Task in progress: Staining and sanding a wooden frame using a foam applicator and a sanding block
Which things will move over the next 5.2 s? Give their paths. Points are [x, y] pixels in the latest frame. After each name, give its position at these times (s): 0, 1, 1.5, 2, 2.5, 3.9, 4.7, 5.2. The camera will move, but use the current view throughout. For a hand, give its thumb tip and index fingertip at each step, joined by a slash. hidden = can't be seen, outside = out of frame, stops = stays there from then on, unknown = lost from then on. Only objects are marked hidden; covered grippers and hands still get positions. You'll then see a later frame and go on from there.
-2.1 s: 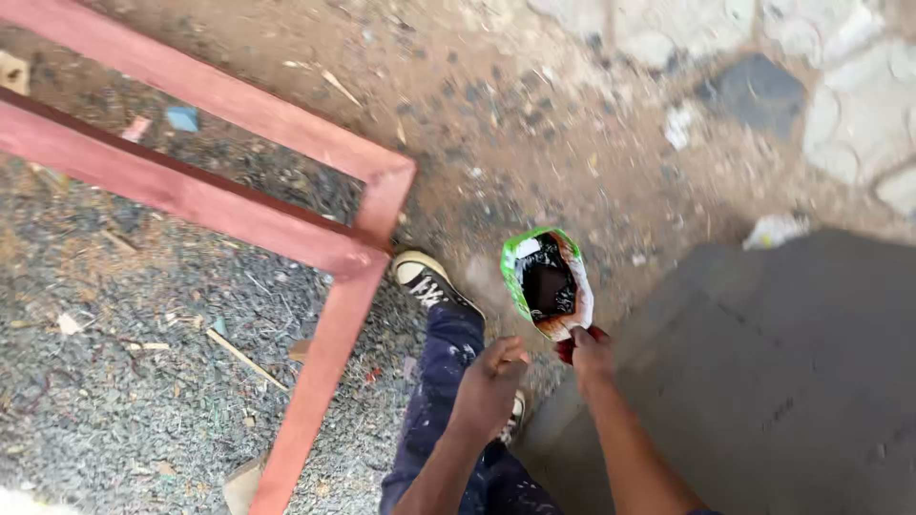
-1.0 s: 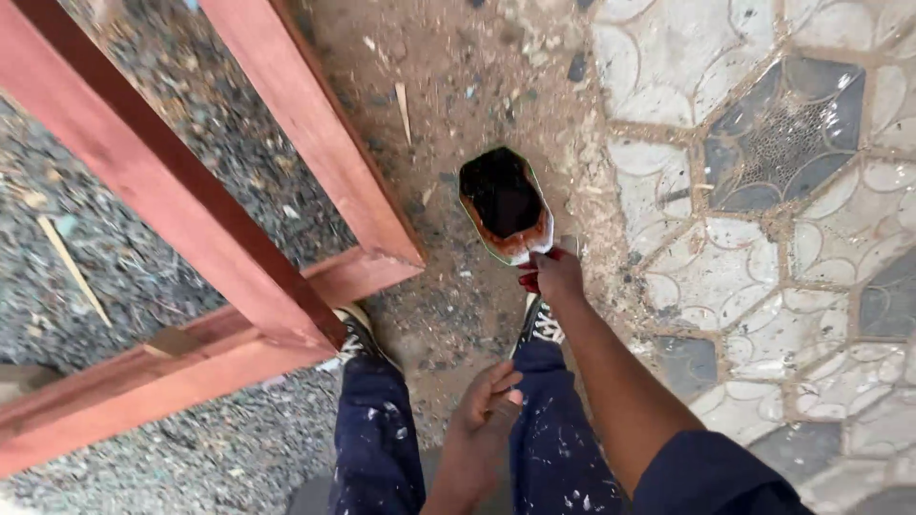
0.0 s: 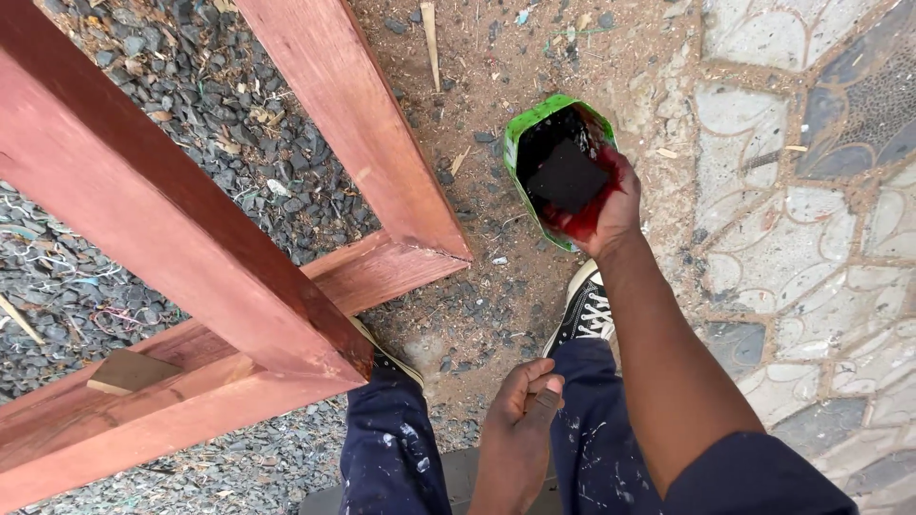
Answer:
dark stain-soaked foam applicator: [568, 177] [572, 149] [573, 150] [567, 175] [552, 169] [272, 261] [322, 311] [194, 208]
left hand: [554, 379]/[553, 360] [564, 388]/[569, 370] [563, 390]/[568, 370] [556, 387]/[561, 365] [509, 368]/[518, 350] [145, 361]/[160, 333] [154, 348]/[142, 315] [150, 345]/[148, 317]
right hand: [605, 151]/[570, 149] [565, 157]/[569, 164] [570, 153]/[577, 169] [564, 189]/[561, 155] [555, 184]/[571, 137] [260, 260]/[267, 252] [321, 316]/[325, 296] [201, 221]/[236, 216]

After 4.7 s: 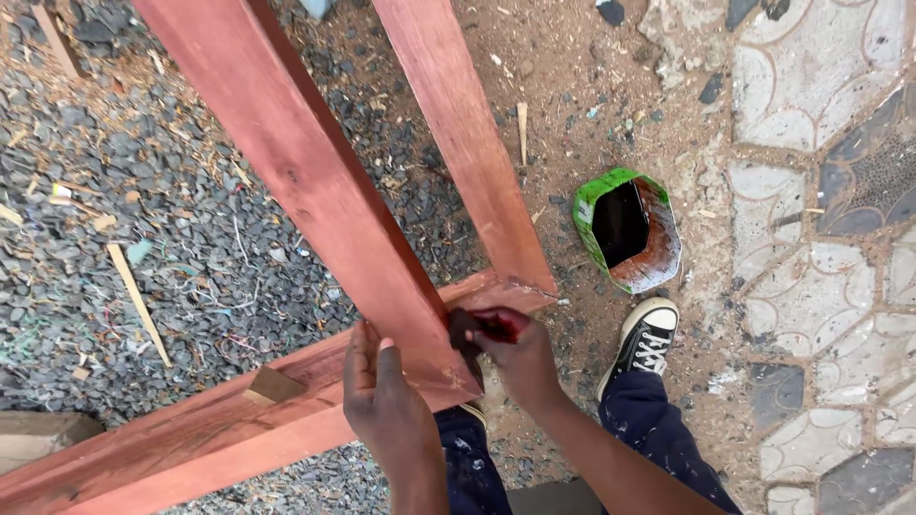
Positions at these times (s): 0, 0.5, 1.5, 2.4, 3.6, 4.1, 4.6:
dark stain-soaked foam applicator: [467, 332] [411, 250] [506, 378] [468, 319] [536, 190] [640, 222] [623, 218]
left hand: [385, 347]/[360, 326] [388, 344]/[367, 327] [439, 328]/[415, 303] [446, 327]/[429, 301] [572, 331]/[542, 314] [613, 353]/[593, 336] [608, 367]/[591, 352]
right hand: [467, 335]/[467, 320] [412, 259]/[440, 256] [513, 385]/[509, 377] [470, 316]/[465, 306] [538, 191]/[526, 184] [637, 254]/[638, 234] [613, 254]/[610, 219]

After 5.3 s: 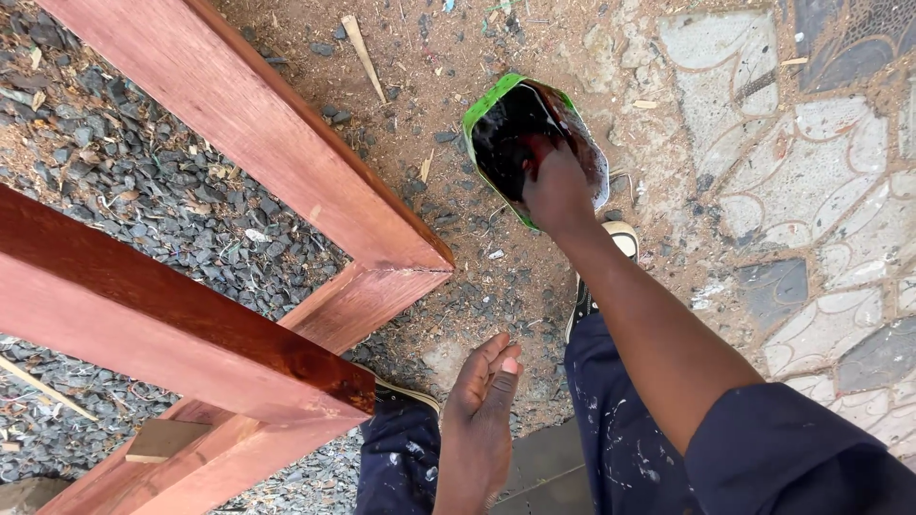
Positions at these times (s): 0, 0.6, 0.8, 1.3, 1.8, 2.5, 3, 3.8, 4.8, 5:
dark stain-soaked foam applicator: [532, 147] [568, 176] [562, 179] [534, 129] [532, 126] [494, 216] [263, 58] [382, 174] [438, 226] [318, 103]
left hand: [510, 359]/[508, 333] [592, 421]/[579, 386] [667, 476]/[650, 429] [648, 390]/[639, 369] [602, 368]/[604, 354] [504, 340]/[521, 330] [435, 349]/[436, 325] [382, 335]/[397, 316] [401, 333]/[421, 316] [329, 316]/[352, 301]
right hand: [534, 170]/[521, 138] [563, 159]/[544, 153] [550, 173]/[552, 140] [516, 136]/[518, 148] [521, 132]/[535, 163] [503, 236]/[503, 198] [276, 60]/[259, 26] [380, 178]/[364, 179] [435, 225]/[456, 247] [310, 98]/[297, 79]

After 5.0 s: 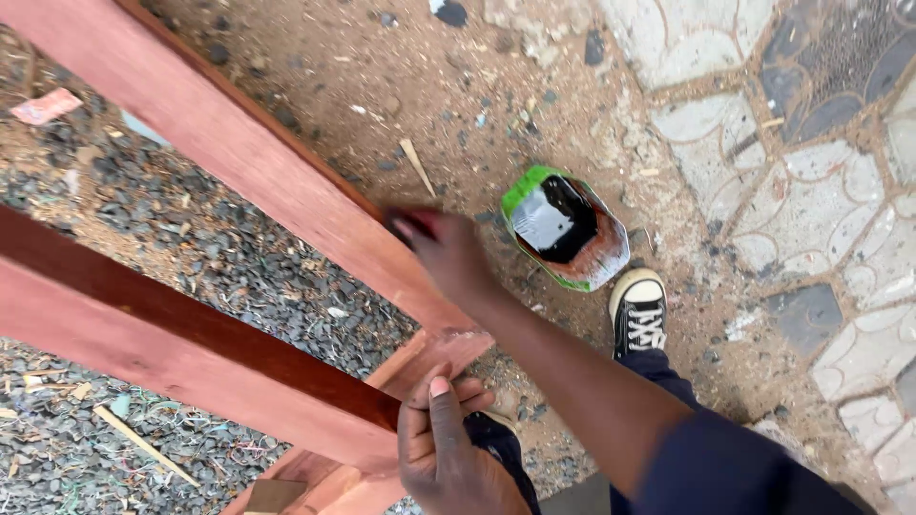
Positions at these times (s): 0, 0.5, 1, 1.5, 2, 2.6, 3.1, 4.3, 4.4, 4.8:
green cut-open stain container: [564, 227] [564, 227] [564, 227] [564, 227] [562, 212] outside outside outside stops
dark stain-soaked foam applicator: [402, 225] [493, 314] [460, 280] [520, 243] [578, 208] outside outside outside outside outside
left hand: [434, 387]/[447, 374] [426, 380]/[441, 364] [479, 384]/[491, 371] [602, 381]/[606, 370] [668, 402]/[661, 386] [848, 70]/[773, 54] outside outside outside outside
right hand: [398, 223]/[386, 209] [505, 318]/[497, 322] [465, 279]/[458, 273] [627, 249]/[621, 253] [649, 245]/[634, 247] outside outside outside outside outside

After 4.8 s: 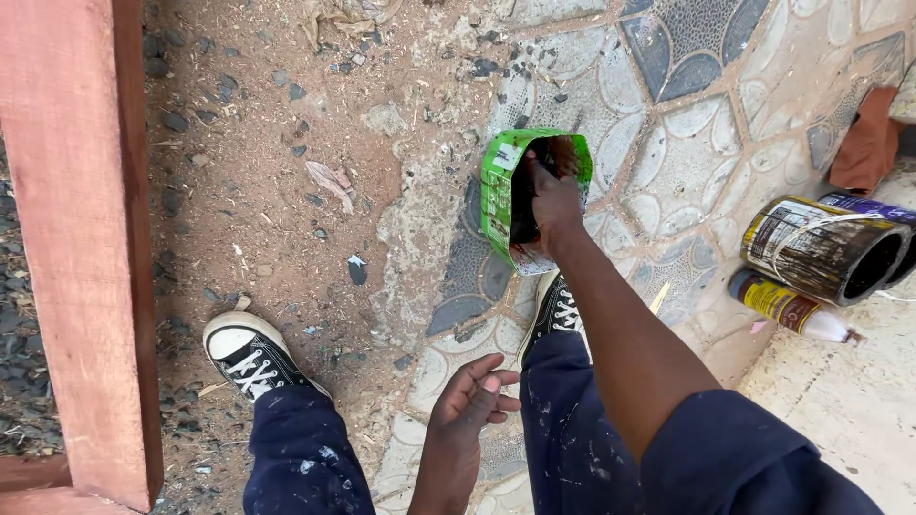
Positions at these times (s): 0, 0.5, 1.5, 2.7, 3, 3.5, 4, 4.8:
dark stain-soaked foam applicator: [541, 172] [543, 170] [574, 167] [131, 153] [139, 343] [143, 183] [143, 309] [87, 269]
left hand: [490, 380]/[502, 358] [474, 380]/[486, 359] [406, 350]/[421, 340] [268, 282]/[293, 267] [276, 271]/[297, 251] [324, 271]/[341, 256] [299, 277]/[321, 265] [203, 264]/[225, 246]
right hand: [530, 151]/[526, 161] [546, 202]/[545, 190] [572, 156]/[588, 150] [128, 192]/[123, 214] [131, 367]/[121, 358] [157, 156]/[151, 162] [141, 311]/[142, 309] [183, 286]/[153, 262]

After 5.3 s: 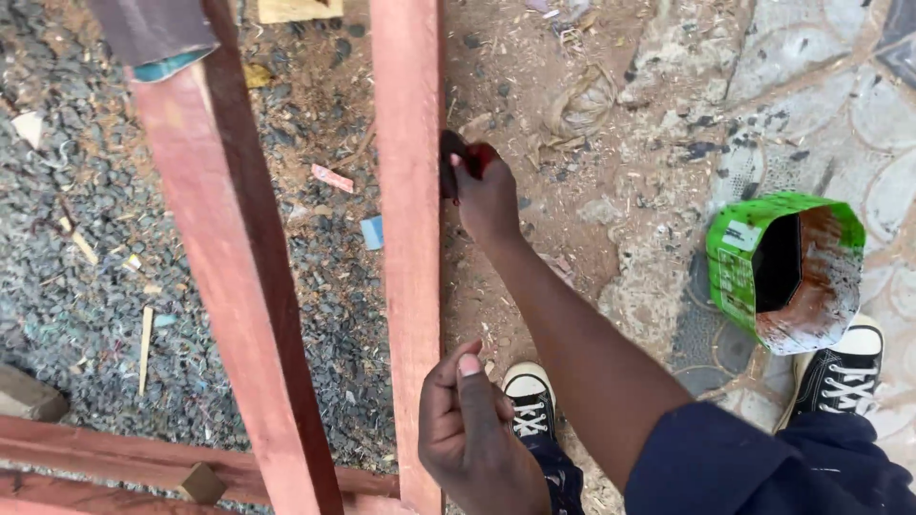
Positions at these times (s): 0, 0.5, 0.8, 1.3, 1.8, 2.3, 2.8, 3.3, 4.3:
dark stain-soaked foam applicator: [452, 162] [434, 370] [298, 348] [312, 369] outside [300, 315] [320, 352] [305, 138] [336, 106]
gray and blue sanding block: [157, 31] [157, 31] [157, 31] [157, 31] [157, 31] [157, 31] [157, 31] outside [115, 111]
left hand: [469, 362]/[484, 343] [327, 473]/[335, 457] [262, 448]/[232, 437] [269, 444]/[247, 444] [271, 443]/[249, 442] [281, 444]/[260, 447] [267, 440]/[267, 438] outside [49, 138]/[44, 133]
right hand: [454, 164]/[454, 174] [429, 368]/[432, 348] [301, 356]/[309, 340] [318, 386]/[311, 383] outside [294, 327]/[297, 320] [289, 380]/[314, 336] [276, 176]/[302, 113] [307, 137]/[341, 85]

